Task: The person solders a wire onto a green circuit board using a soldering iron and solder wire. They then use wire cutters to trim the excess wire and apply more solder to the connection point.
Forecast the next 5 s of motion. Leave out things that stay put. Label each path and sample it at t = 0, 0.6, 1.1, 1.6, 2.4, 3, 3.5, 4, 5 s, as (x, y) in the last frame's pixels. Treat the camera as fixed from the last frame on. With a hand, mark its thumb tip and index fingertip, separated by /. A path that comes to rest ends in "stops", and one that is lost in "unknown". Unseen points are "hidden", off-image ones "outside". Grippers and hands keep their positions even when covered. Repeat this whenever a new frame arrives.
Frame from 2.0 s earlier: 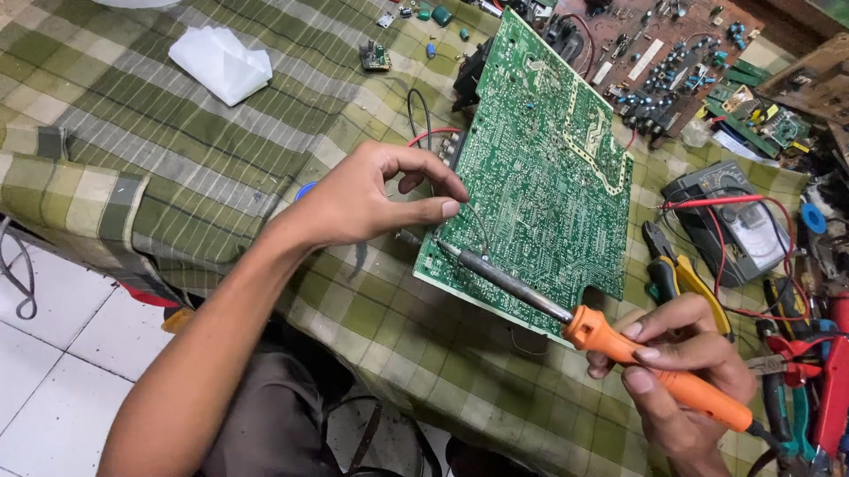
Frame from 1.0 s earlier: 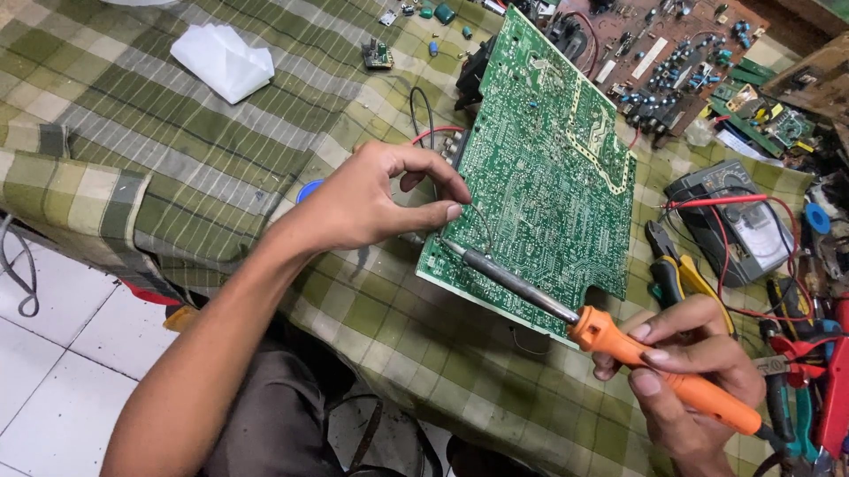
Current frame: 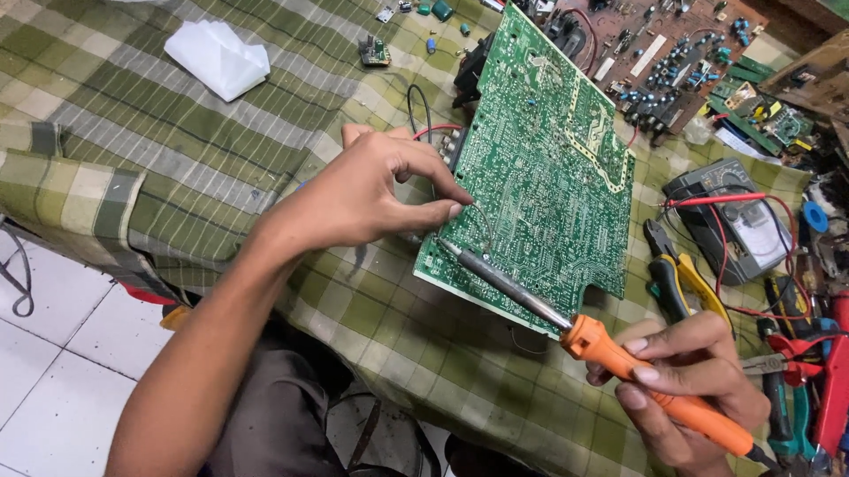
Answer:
orange-handled soldering iron: (590, 341) (583, 341) (580, 344) (579, 343) (571, 358) (569, 360) (570, 357) (568, 360) (575, 360)
right hand: (634, 388)/(644, 374) (626, 386)/(633, 382) (617, 386)/(636, 382) (617, 391)/(634, 387) (595, 408)/(619, 390) (591, 414)/(618, 404) (596, 409)/(618, 396) (590, 413)/(613, 401) (605, 406)/(627, 408)

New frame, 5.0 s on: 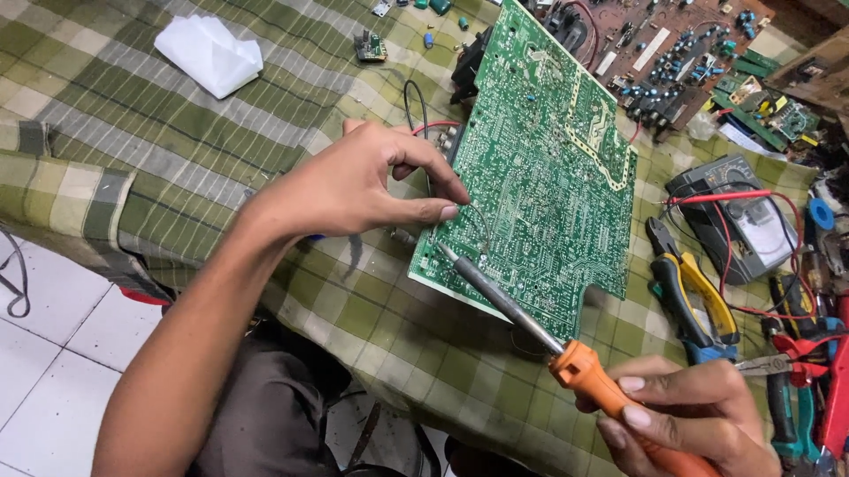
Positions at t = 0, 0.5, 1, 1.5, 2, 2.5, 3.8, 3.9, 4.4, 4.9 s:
right hand: (609, 414)/(631, 417) (587, 415)/(613, 405) (587, 418)/(620, 411) (596, 414)/(622, 408) stops

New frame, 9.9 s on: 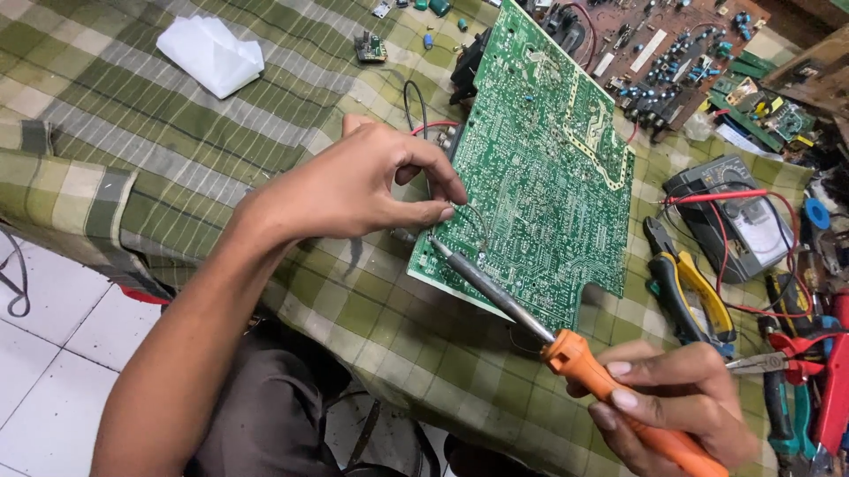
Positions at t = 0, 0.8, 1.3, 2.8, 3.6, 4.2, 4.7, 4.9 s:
left hand: (454, 221)/(457, 207) (456, 220)/(459, 213) (452, 220)/(458, 215) (435, 211)/(422, 230) (423, 200)/(418, 215) (432, 209)/(423, 229) (435, 213)/(445, 230) (428, 206)/(445, 229)

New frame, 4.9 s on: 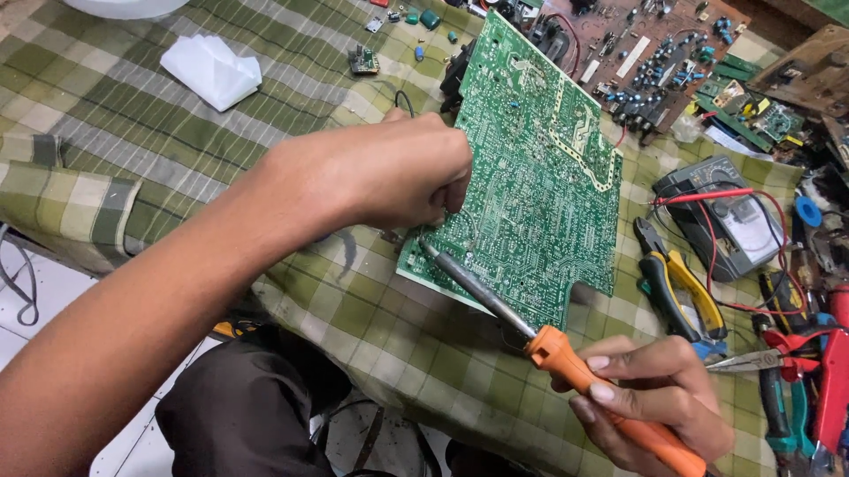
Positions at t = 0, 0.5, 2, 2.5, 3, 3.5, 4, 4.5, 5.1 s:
left hand: (415, 206)/(432, 228) (412, 194)/(436, 224) (406, 196)/(431, 227) (393, 193)/(412, 228) (398, 192)/(434, 221) (408, 187)/(406, 224) (413, 189)/(417, 227) (416, 192)/(443, 213) (429, 203)/(450, 210)

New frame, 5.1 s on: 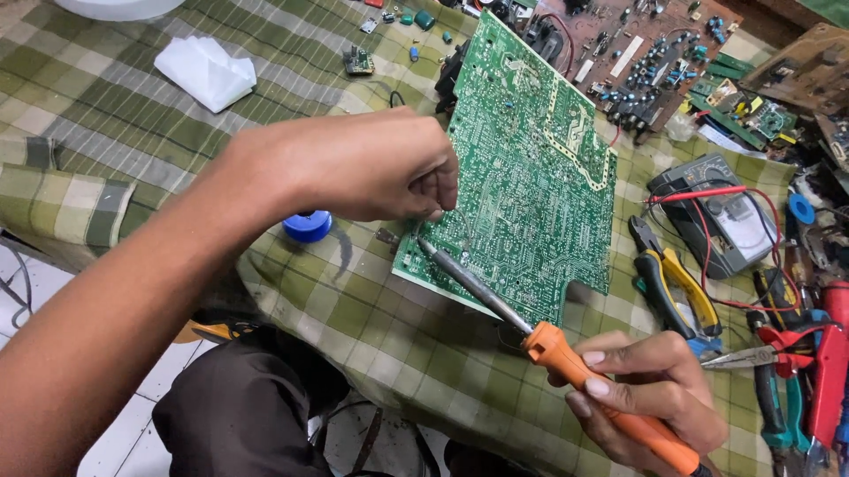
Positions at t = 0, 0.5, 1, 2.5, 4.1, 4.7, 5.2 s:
orange-handled soldering iron: (548, 344) (546, 345) (554, 345) (544, 344) (691, 364) (833, 371) outside
left hand: (424, 203)/(445, 209) (418, 204)/(438, 212) (410, 203)/(434, 212) (421, 216)/(437, 211) (424, 223)/(443, 216) (424, 222)/(448, 221) (503, 256)/(522, 254)
right hand: (572, 386)/(596, 388) (569, 390)/(594, 389) (580, 388)/(605, 391) (571, 392)/(591, 388) (758, 412)/(724, 399) outside outside

